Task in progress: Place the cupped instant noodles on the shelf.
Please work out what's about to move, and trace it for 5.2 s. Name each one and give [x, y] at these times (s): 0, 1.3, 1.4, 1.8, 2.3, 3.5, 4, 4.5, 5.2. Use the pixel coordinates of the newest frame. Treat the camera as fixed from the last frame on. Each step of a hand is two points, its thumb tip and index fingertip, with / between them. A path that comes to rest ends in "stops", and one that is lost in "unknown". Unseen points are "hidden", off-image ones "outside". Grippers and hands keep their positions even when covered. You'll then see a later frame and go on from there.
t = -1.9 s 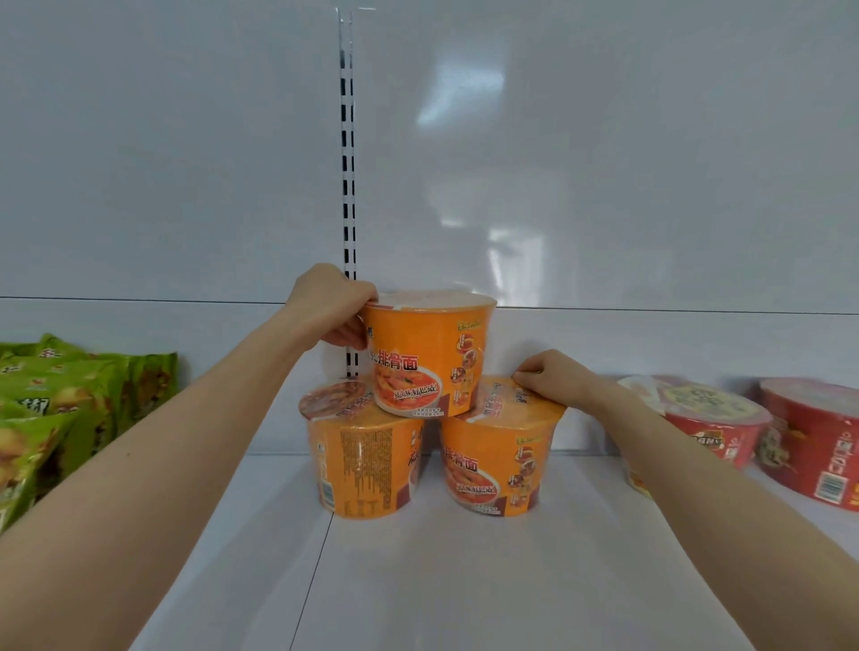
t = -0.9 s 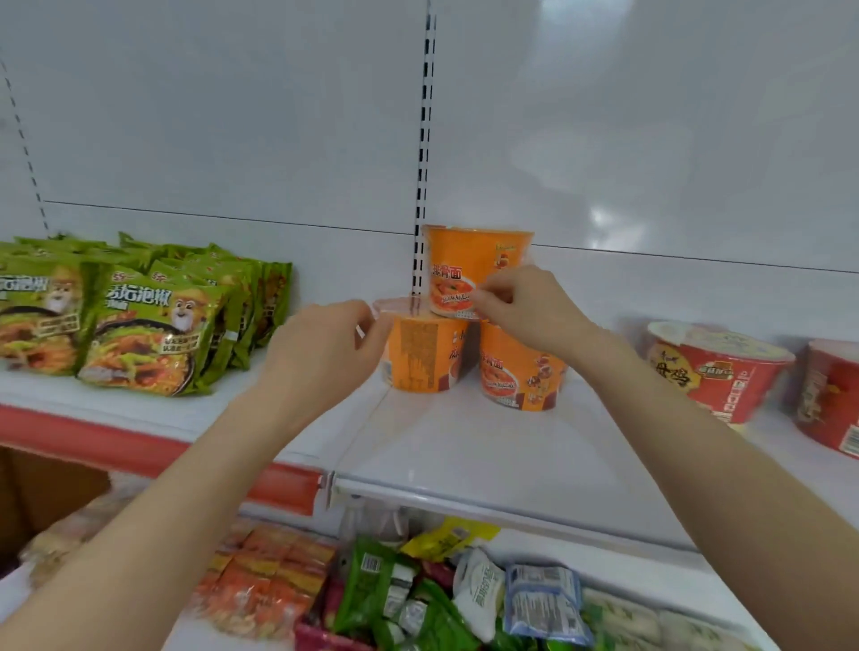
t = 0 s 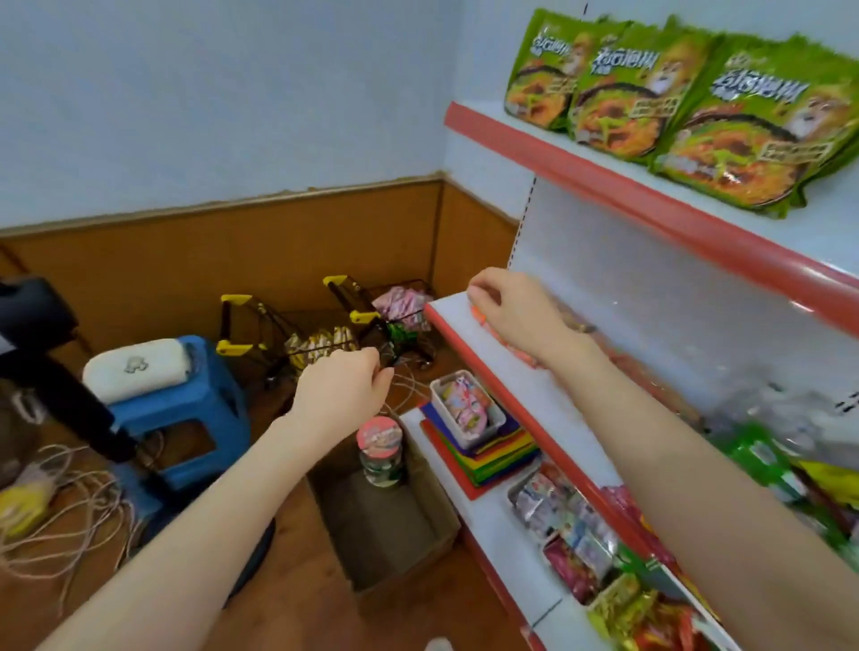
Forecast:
red braised beef noodle cup: [380, 440] [381, 439] [382, 439] [391, 474] [401, 506] [399, 445] [586, 561] hidden hidden
dark green noodle cup: [381, 464] [381, 464] [381, 464] [381, 464] [380, 450] [384, 330] [688, 334] hidden hidden
left hand: [394, 354]/[376, 362] [343, 446]/[339, 455] [343, 448]/[339, 456] [355, 446]/[347, 453] [371, 450]/[360, 454] [366, 314]/[351, 319] [654, 253]/[599, 285] unknown
right hand: [471, 282]/[465, 290] [397, 438]/[401, 451] [395, 435]/[403, 445] [406, 456]/[409, 465] [418, 484]/[421, 488] [435, 418]/[433, 439] [674, 515]/[679, 577] unknown

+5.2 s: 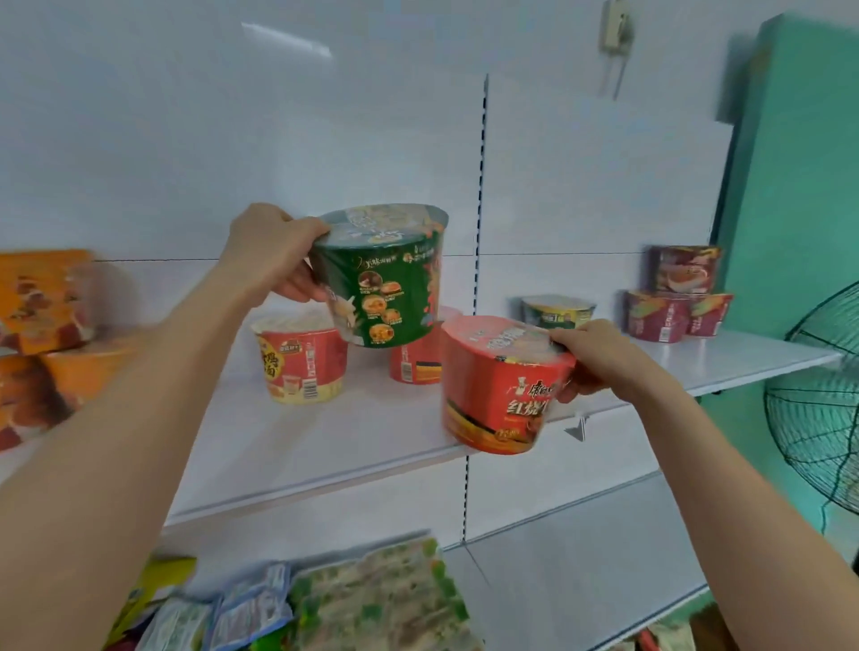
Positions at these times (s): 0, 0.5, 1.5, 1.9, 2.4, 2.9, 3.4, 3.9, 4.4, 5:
red braised beef noodle cup: [503, 384] [515, 345] [500, 338] stops
dark green noodle cup: [383, 274] [433, 287] [584, 319] [666, 300] [637, 321] [621, 318] [646, 310] hidden hidden hidden
left hand: [324, 227]/[319, 253] [389, 249]/[386, 273] [536, 282]/[528, 300] [647, 292]/[624, 315] [636, 379]/[603, 382] [636, 379]/[604, 376] [658, 374]/[636, 396] [441, 650]/outside unknown
right hand: [552, 339]/[553, 363] [550, 316]/[551, 323] [636, 343]/[594, 297] [680, 318]/[679, 293] [635, 333]/[641, 313] [616, 333]/[627, 315] [628, 334]/[638, 345] [364, 477]/[347, 443] unknown

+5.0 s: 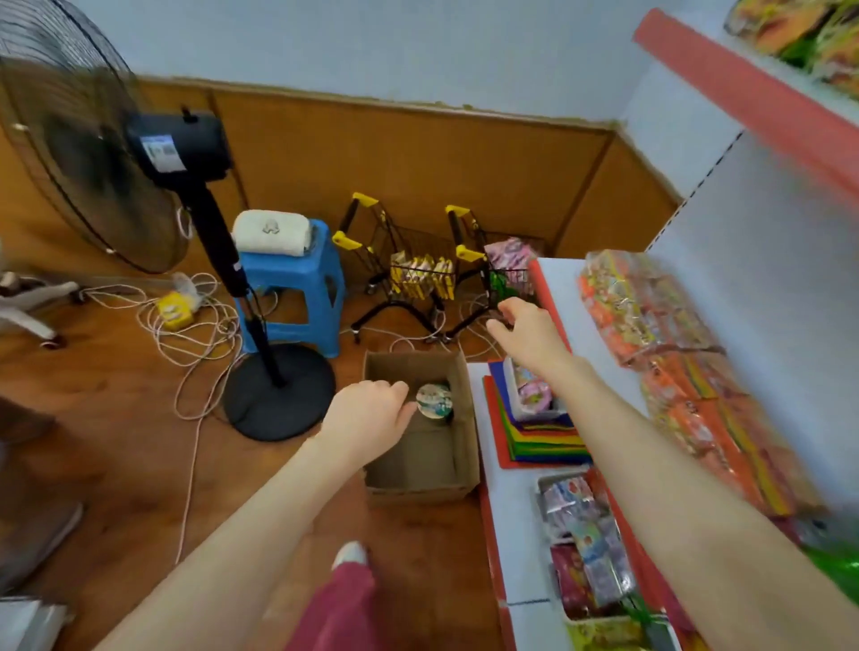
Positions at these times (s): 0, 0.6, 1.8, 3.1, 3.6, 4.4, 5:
green and yellow noodle cup: [434, 401] [434, 401] [428, 402] [553, 322] hidden hidden hidden
left hand: [420, 388]/[408, 379] [405, 387]/[397, 385] [416, 399]/[408, 396] [449, 338]/[458, 321] outside unknown
right hand: [489, 319]/[498, 302] [462, 367]/[470, 364] [435, 407]/[439, 413] [584, 317]/[576, 341] unknown

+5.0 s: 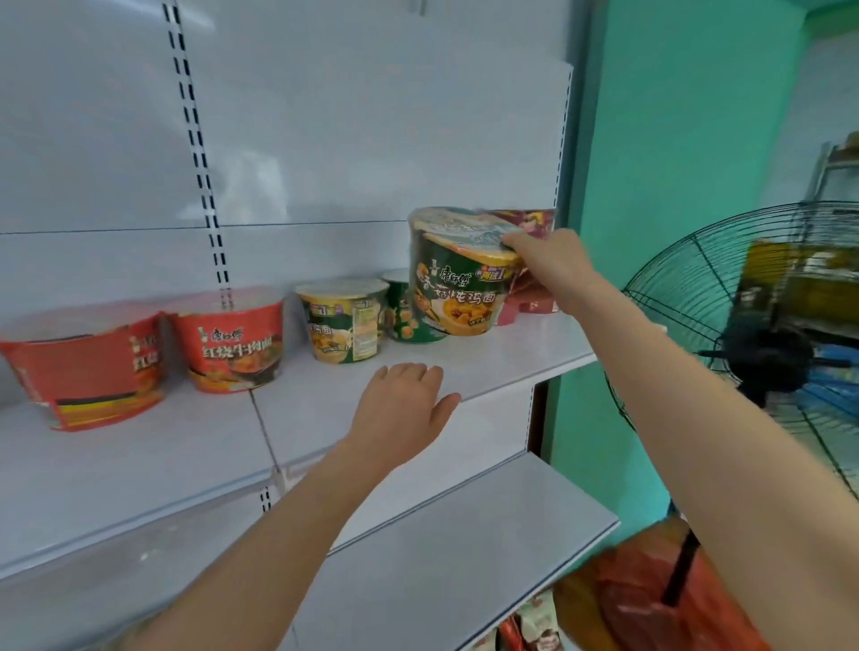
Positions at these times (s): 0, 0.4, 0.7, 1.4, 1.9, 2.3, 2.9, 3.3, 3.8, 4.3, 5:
green and yellow noodle cup: [464, 271] [426, 242] [401, 247] [392, 248] stops
maroon spicy beef noodle cup: [509, 307] [509, 307] [509, 307] [509, 307] [509, 307] [509, 307] [509, 307] [512, 295] [514, 294] [521, 292] [523, 289]
left hand: [458, 392]/[430, 385] [478, 389]/[436, 378] [487, 388]/[435, 379] [486, 387]/[437, 378] [507, 377]/[459, 366] [568, 349]/[540, 341] [535, 281]/[514, 266] [524, 278]/[514, 263] [531, 283]/[515, 260] [519, 281]/[515, 261] [550, 230]/[512, 212]
right hand: [501, 238]/[509, 257] [447, 217]/[453, 230] [421, 218]/[425, 227] [429, 199]/[422, 218] [518, 297]/[514, 302] [600, 306]/[593, 306] [562, 238]/[562, 215] [542, 232]/[538, 206] [548, 225]/[548, 202] [548, 225]/[548, 202] [564, 214]/[559, 185]

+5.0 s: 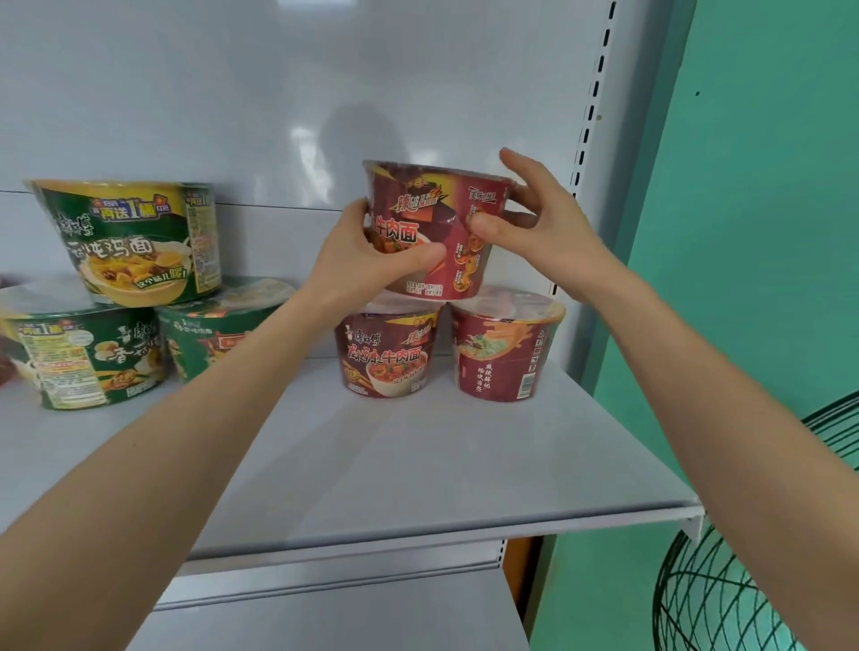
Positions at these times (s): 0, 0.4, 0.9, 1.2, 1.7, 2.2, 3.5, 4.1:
maroon spicy beef noodle cup: [435, 230] [416, 225] [420, 224] [412, 220] [414, 218] [418, 217] [447, 222] [474, 224]
left hand: [439, 244]/[392, 202] [431, 237]/[376, 200] [435, 237]/[382, 200] [429, 234]/[378, 198] [431, 231]/[381, 197] [434, 232]/[383, 196] [462, 237]/[407, 193] [408, 320]/[409, 305]
right hand: [469, 213]/[495, 156] [480, 336]/[480, 304] [506, 334]/[495, 305] [503, 336]/[518, 312] [494, 336]/[499, 305] [528, 321]/[500, 300] [500, 216]/[520, 185] [497, 211]/[518, 186]

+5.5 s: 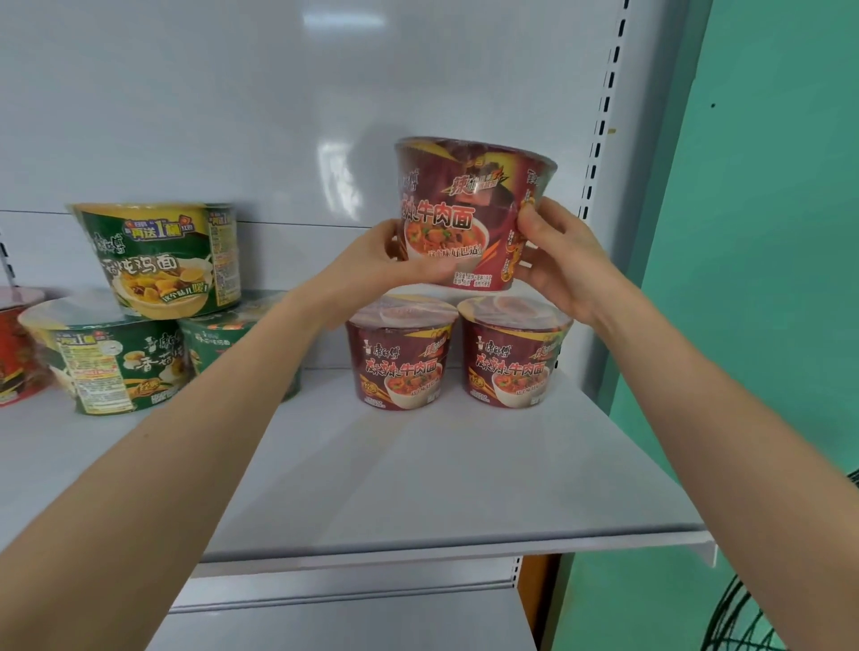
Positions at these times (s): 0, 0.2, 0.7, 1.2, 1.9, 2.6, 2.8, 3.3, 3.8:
maroon spicy beef noodle cup: [470, 215] [454, 210] [456, 218] [461, 262] [467, 270] [460, 269] stops
left hand: [465, 267]/[435, 236] [468, 256]/[425, 235] [464, 278]/[407, 231] [483, 465]/[475, 434] [484, 468]/[476, 432] [484, 468]/[477, 434] [491, 467]/[457, 455] [382, 451]/[363, 435] [67, 461]/[87, 446]
right hand: [512, 210]/[498, 204] [507, 203]/[497, 205] [464, 236]/[490, 205] [469, 272]/[494, 246] [471, 288]/[475, 265] [471, 286]/[483, 265] [506, 270]/[527, 246] [392, 306]/[388, 298] [155, 273]/[161, 271]

